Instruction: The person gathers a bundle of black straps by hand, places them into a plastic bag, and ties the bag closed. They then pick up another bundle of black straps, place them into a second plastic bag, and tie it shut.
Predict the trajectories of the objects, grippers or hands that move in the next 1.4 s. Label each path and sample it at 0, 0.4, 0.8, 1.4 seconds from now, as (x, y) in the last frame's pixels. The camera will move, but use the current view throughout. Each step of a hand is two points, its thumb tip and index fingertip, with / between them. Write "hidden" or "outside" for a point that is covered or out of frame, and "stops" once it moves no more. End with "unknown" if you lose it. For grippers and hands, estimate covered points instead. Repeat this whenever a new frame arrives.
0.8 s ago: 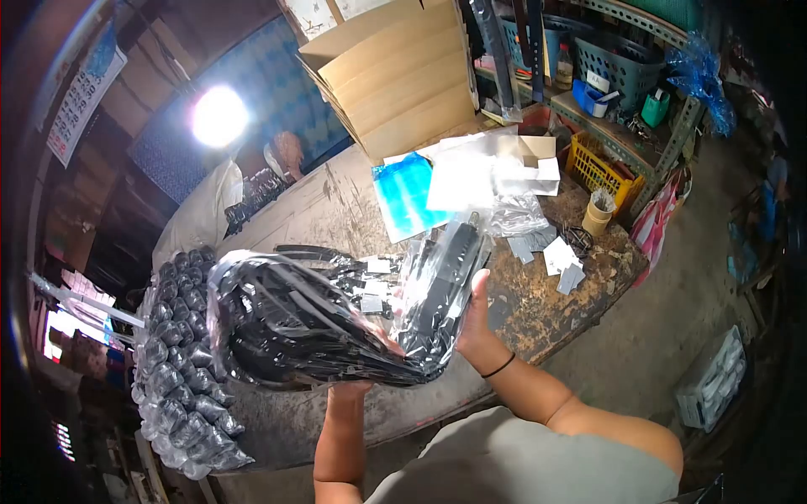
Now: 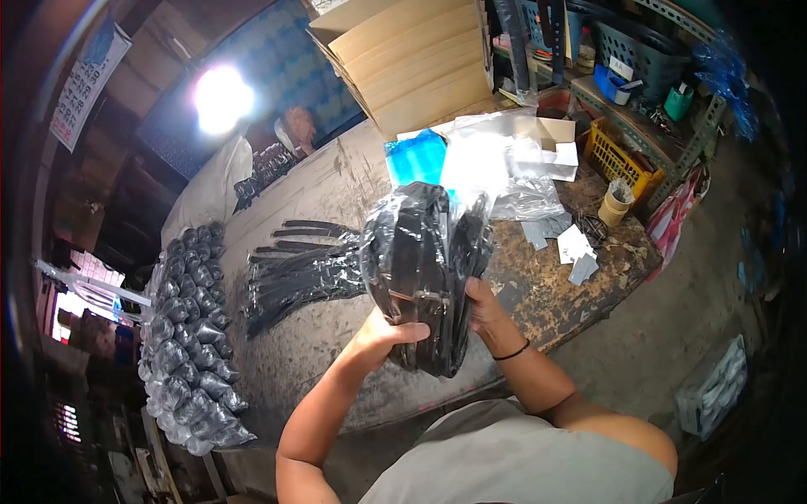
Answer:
bundle of black straps in clear plastic: (425, 277) (433, 285) (433, 289) (398, 319)
left hand: (427, 333)/(435, 293) (442, 333)/(441, 301) (439, 330)/(425, 288) (378, 350)/(399, 319)
right hand: (469, 278)/(436, 267) (466, 286)/(430, 279) (467, 286)/(433, 281) (415, 314)/(403, 300)

